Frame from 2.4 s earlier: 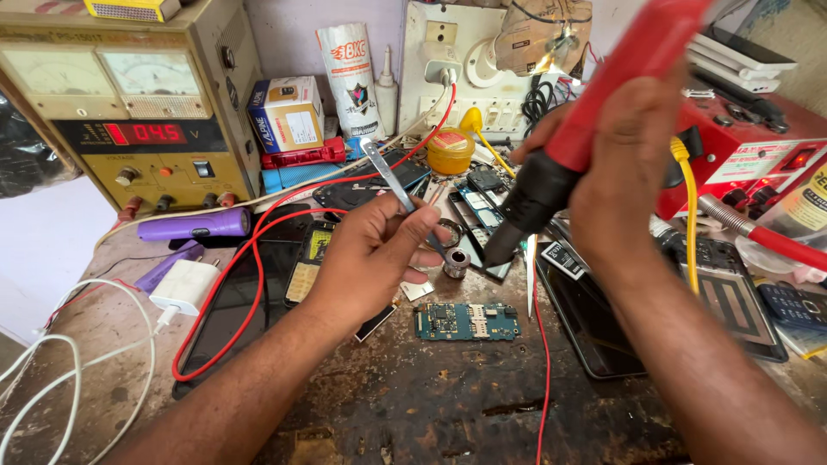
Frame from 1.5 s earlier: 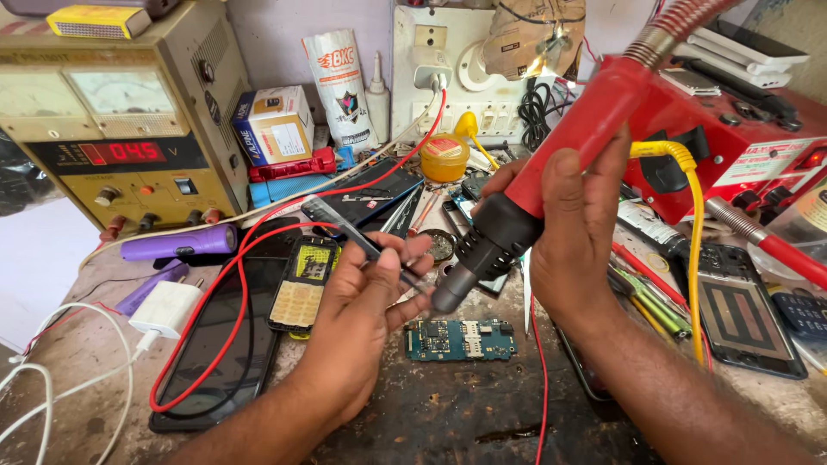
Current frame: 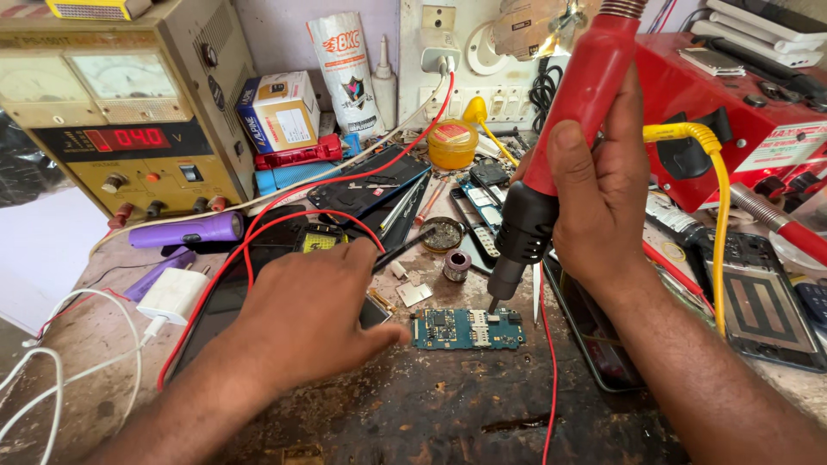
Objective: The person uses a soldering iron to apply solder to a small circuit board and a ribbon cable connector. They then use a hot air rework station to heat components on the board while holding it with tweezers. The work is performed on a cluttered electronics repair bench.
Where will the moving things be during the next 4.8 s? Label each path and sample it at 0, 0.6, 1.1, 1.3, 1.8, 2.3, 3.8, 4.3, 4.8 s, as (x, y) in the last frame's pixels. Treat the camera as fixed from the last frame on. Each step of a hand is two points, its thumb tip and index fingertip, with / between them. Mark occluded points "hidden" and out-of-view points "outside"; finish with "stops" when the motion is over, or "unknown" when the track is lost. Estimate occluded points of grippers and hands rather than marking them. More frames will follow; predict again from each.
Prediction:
red hot air gun handle: (569, 136) (563, 140) (566, 136) (578, 134) (564, 141) (560, 143) (551, 146) (540, 155) (541, 154)
black metal tweezers: (394, 252) (363, 244) (344, 172) (377, 174) (405, 218) (438, 283) (432, 260) (429, 264) (425, 274)
small phone LCD screen: (373, 311) (346, 291) hidden hidden hidden (309, 280) stops
left hand: (395, 323)/(356, 273) (353, 304)/(334, 257) (365, 207)/(371, 223) (409, 199)/(411, 191) (424, 253)/(420, 242) (435, 351)/(413, 298) (453, 282)/(448, 264) (447, 281)/(438, 269) (445, 292)/(437, 276)
right hand: (564, 131)/(606, 61) (562, 127)/(597, 61) (570, 122)/(604, 60) (583, 113)/(615, 53) (572, 123)/(602, 69) (563, 133)/(596, 70) (554, 136)/(590, 73) (540, 152)/(589, 81) (545, 152)/(599, 79)

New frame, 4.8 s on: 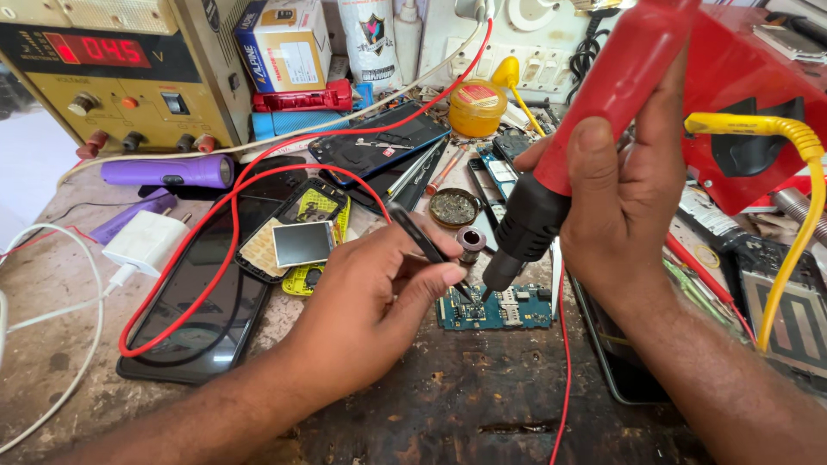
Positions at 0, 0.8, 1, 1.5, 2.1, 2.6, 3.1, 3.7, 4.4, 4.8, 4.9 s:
black metal tweezers: (430, 251) (430, 259) (430, 260) (427, 256) (427, 259) (427, 264) (424, 261) (424, 268) stops
left hand: (451, 273)/(444, 254) (453, 279)/(444, 271) (450, 280)/(445, 272) (451, 277)/(443, 267) (452, 284)/(439, 276) (451, 287)/(442, 278) (450, 280)/(432, 262) (448, 284)/(427, 269) (447, 279)/(428, 263) (448, 285)/(434, 270) (449, 287)/(434, 270)

